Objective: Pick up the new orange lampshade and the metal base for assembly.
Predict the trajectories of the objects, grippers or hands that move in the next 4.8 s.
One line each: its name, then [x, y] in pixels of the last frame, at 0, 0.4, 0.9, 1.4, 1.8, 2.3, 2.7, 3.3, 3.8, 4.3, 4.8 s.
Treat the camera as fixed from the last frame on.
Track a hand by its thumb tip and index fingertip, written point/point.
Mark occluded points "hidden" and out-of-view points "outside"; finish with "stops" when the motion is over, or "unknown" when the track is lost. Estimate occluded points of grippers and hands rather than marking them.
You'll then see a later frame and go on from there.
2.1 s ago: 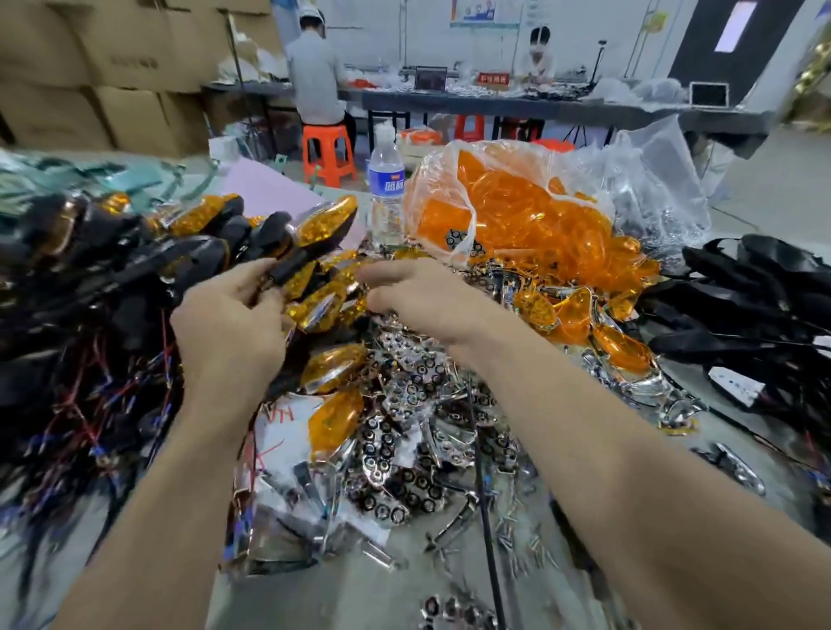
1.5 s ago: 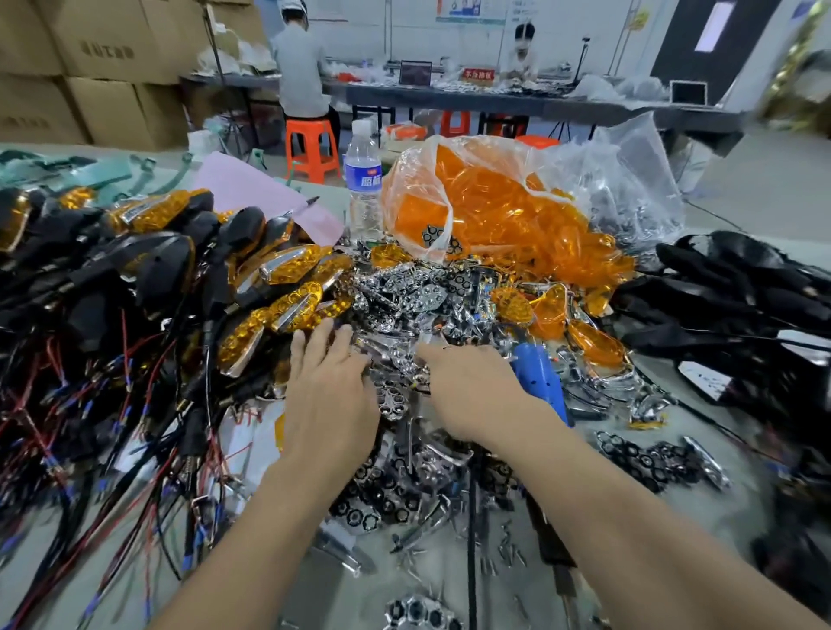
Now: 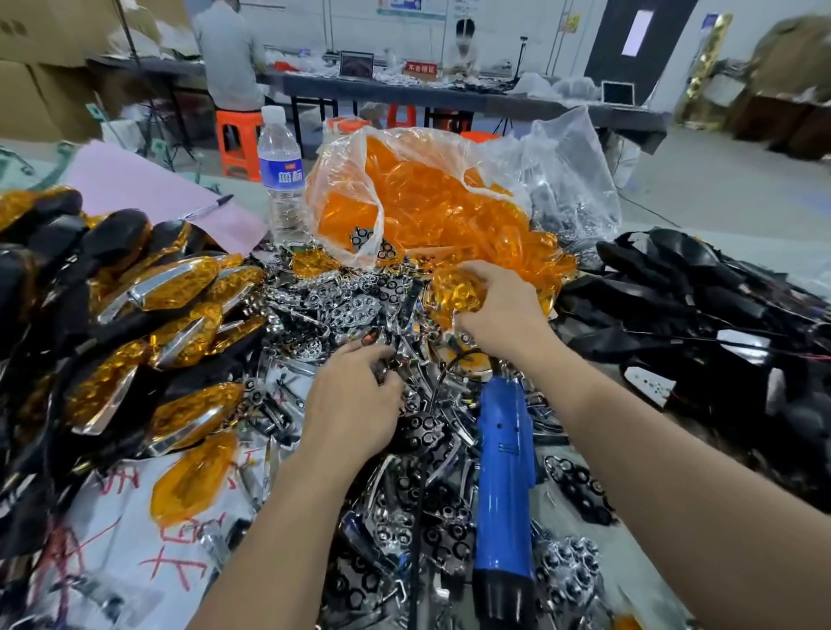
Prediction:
orange lampshade: [456, 294] [449, 297] [474, 347] [435, 414] [399, 422] [405, 411] [360, 368] [360, 360] [408, 348] [381, 339] [414, 362]
chrome reflector plate with holes: hidden hidden [378, 345] [385, 335] [438, 327] [463, 414] [452, 406] stops
chrome trim strip: hidden hidden hidden hidden hidden hidden hidden [442, 342] [442, 339] [465, 321] [426, 360]
left hand: [392, 367]/[389, 343] [416, 359]/[408, 320] [382, 336]/[388, 336] [377, 345]/[364, 334] [400, 347]/[405, 333] [437, 412]/[420, 381] [345, 352]/[359, 327] [342, 323]/[392, 346] [383, 359]/[399, 342] [376, 351]/[382, 335] [411, 364]/[415, 352]
right hand: [461, 316]/[458, 261] [442, 328]/[435, 289] [435, 370]/[449, 349] [468, 395]/[443, 388] [462, 327]/[455, 325] [475, 385]/[449, 396] [466, 335]/[433, 329] [444, 345]/[447, 343] [419, 337]/[414, 352] [452, 345]/[455, 359] [436, 341]/[430, 360]

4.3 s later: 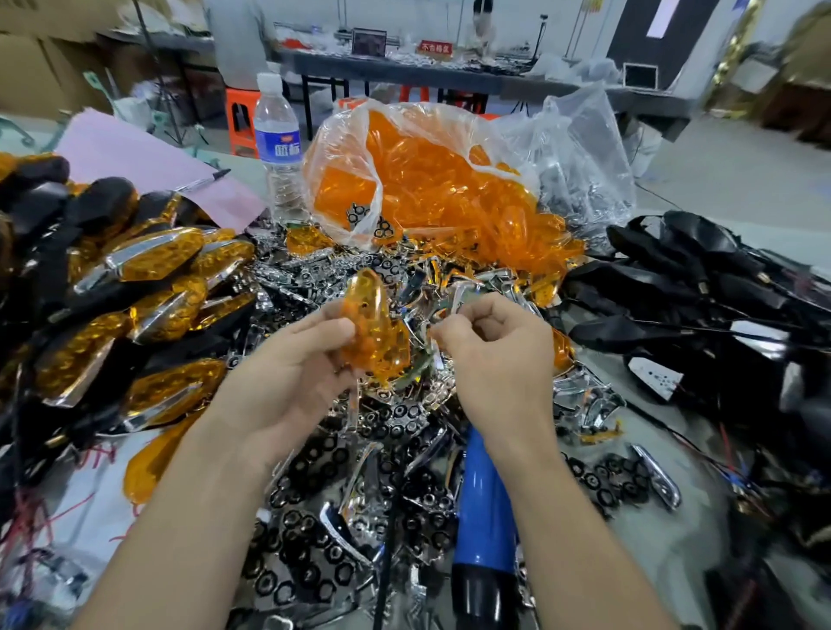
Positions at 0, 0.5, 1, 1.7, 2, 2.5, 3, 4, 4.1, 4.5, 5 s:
orange lampshade: [367, 318] [402, 344] [395, 325] [399, 322] [404, 326] [396, 330] [398, 328] [391, 340] [395, 337] [408, 326] [410, 332]
chrome trim strip: [458, 301] [414, 342] [424, 349] [425, 346] [429, 345] [433, 345] [425, 343] [410, 359] [413, 360] [409, 361] [407, 356]
left hand: [361, 330]/[371, 315] [399, 345]/[405, 333] [381, 350]/[394, 313] [386, 350]/[395, 314] [391, 350]/[400, 313] [392, 351]/[392, 326] [397, 351]/[396, 328] [392, 359]/[406, 327] [400, 361]/[416, 328] [410, 363]/[415, 326] [426, 386]/[411, 333]
right hand: [443, 327]/[446, 342] [426, 322]/[418, 342] [430, 328]/[437, 315] [428, 322]/[432, 323] [428, 327]/[424, 311] [441, 326]/[458, 323] [413, 323]/[434, 308] [416, 327]/[408, 312] [415, 326]/[412, 310] [401, 316]/[404, 342] [402, 328]/[405, 354]

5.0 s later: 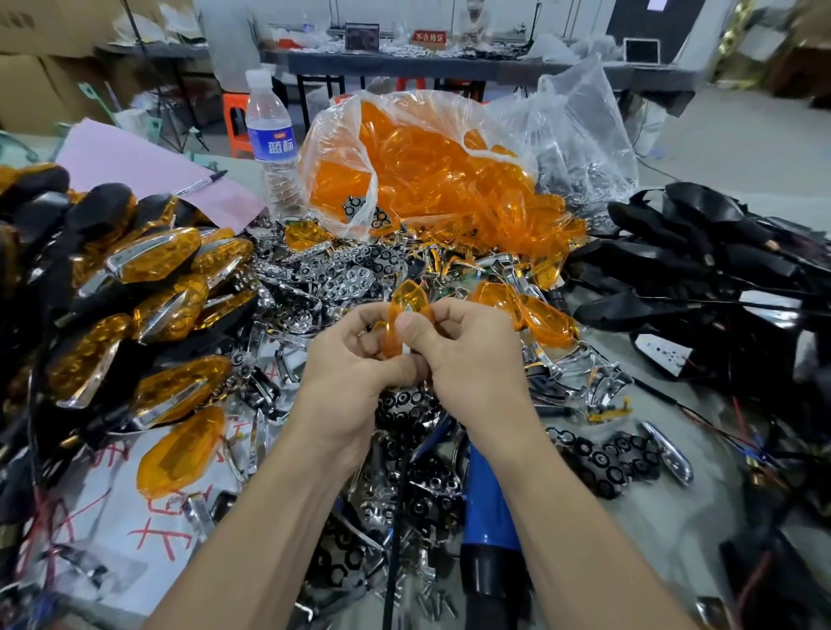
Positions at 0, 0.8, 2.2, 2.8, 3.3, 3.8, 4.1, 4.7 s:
orange lampshade: [406, 318] [399, 334] hidden [399, 416] stops
black lamp housing with wires: hidden [618, 313] [357, 332] [383, 346] [384, 329] [379, 329] [386, 330] [387, 330]
left hand: [427, 371]/[410, 320] [426, 341]/[393, 272] [333, 309]/[345, 292] [374, 306]/[397, 305] [388, 317]/[407, 304] [383, 338]/[405, 304] [384, 331]/[413, 308] [388, 319]/[419, 314]
right hand: [400, 316]/[404, 341] [631, 319]/[608, 288] [400, 363]/[403, 333] [377, 351]/[375, 353] [387, 330]/[382, 357] [383, 338]/[370, 340] [393, 324]/[393, 354] [390, 314]/[375, 340]

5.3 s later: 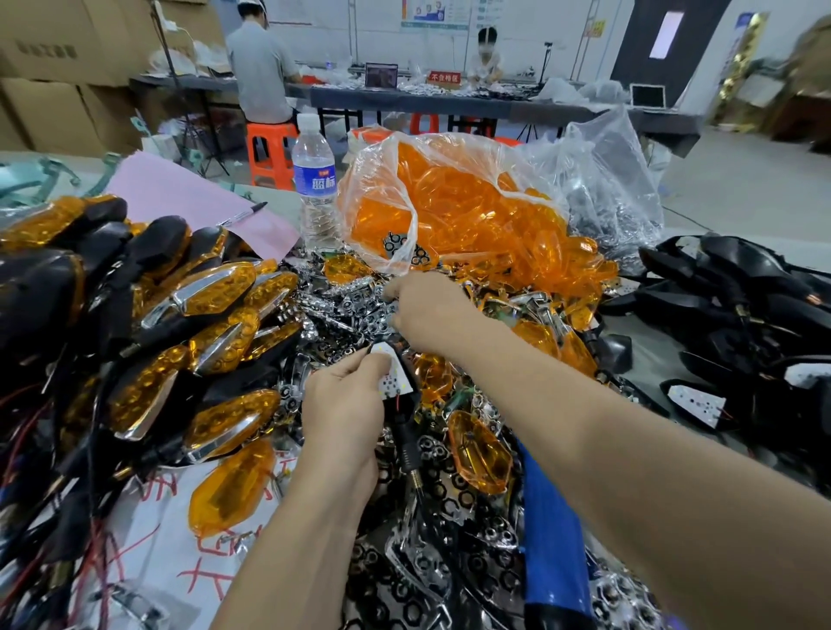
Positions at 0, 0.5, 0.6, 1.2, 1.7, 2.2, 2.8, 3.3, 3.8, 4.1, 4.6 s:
orange lampshade: [479, 452] [479, 452] [479, 452] [479, 452] [479, 452] [479, 452] [479, 452] [479, 452] [466, 445] [497, 388] [474, 391]
black lamp housing with wires: [392, 377] [404, 376] [414, 375] [439, 383] [434, 398] [448, 394] [454, 405] [461, 401] [392, 387] [408, 393] [422, 385]
chrome reflector plate with holes: [392, 309] [426, 319] [451, 351] [463, 379] [465, 391] [446, 377] [452, 387] [456, 381] [388, 375] [405, 384] [417, 362]
left hand: [385, 355]/[404, 354] [399, 350]/[414, 343] [411, 348]/[430, 348] [437, 352]/[455, 346] [454, 345]/[462, 356] [449, 367]/[464, 344] [455, 352]/[475, 345] [459, 371]/[482, 354] [385, 356]/[398, 343] [409, 367]/[422, 357] [436, 370]/[433, 350]
right hand: [406, 314]/[390, 304] [428, 348]/[435, 302] [441, 390]/[451, 343] [427, 414]/[458, 387] [418, 416]/[453, 420] [460, 396]/[454, 398] [452, 414]/[445, 412] [460, 398]/[448, 397] [451, 401]/[460, 406] [486, 378]/[487, 382] [444, 421]/[459, 384]

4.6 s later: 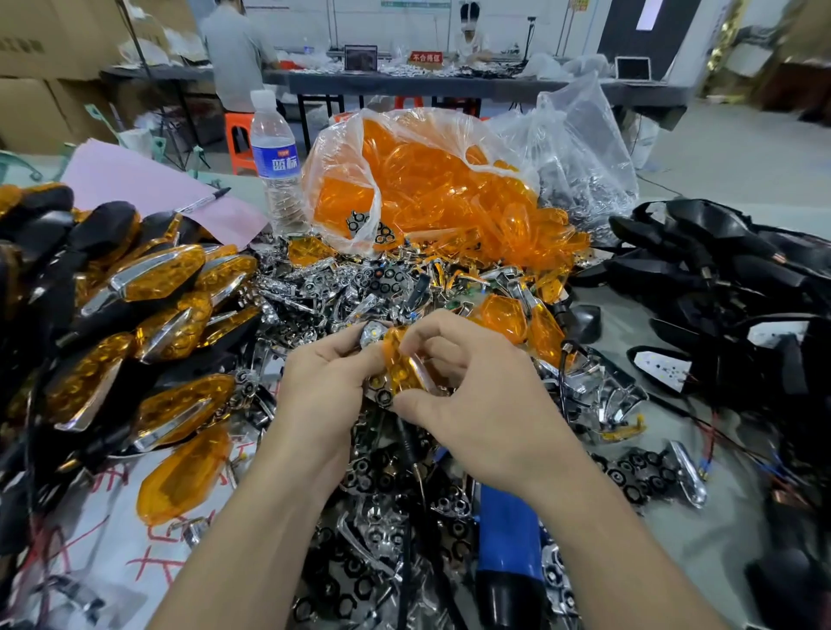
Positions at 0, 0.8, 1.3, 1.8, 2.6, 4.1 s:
orange lampshade: [406, 361] [411, 351] [411, 342] [404, 340] [396, 332] [429, 317]
chrome trim strip: [421, 373] [423, 359] [427, 350] [424, 351] [391, 342] [421, 328]
black lamp housing with wires: [382, 364] [392, 373] [394, 370] [388, 369] [422, 348] [432, 348]
left hand: [394, 348]/[392, 328] [388, 353]/[402, 313] [393, 358]/[381, 320] [386, 354]/[379, 319] [404, 328]/[395, 283] [413, 315]/[423, 290]
right hand: [396, 398]/[409, 359] [389, 365]/[392, 301] [410, 370]/[397, 329] [392, 368]/[383, 318] [391, 366]/[386, 333] [405, 364]/[405, 343]

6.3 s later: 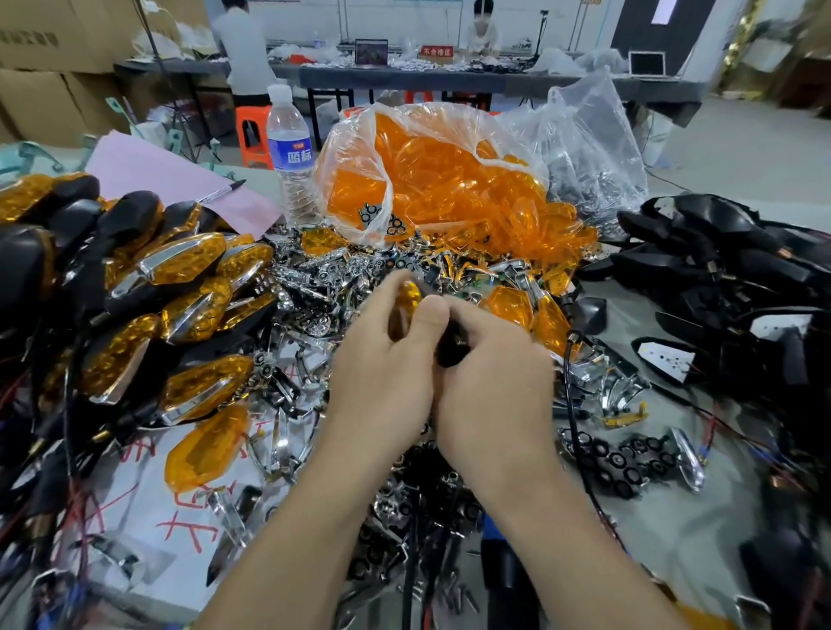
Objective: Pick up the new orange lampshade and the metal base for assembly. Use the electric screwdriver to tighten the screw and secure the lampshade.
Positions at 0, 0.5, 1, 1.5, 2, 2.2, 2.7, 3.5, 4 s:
black lamp housing with wires: hidden [342, 348] [359, 338] [380, 357] [396, 352] [400, 347] [411, 358] [383, 348] [375, 347]
small silver screw: hidden hidden hidden [429, 561] [411, 347] [419, 330] [425, 333] [385, 324] [378, 322]
blue electric screwdriver: [499, 535] [499, 535] [499, 535] [499, 535] [499, 535] [499, 535] [499, 535] [495, 478] [625, 257]

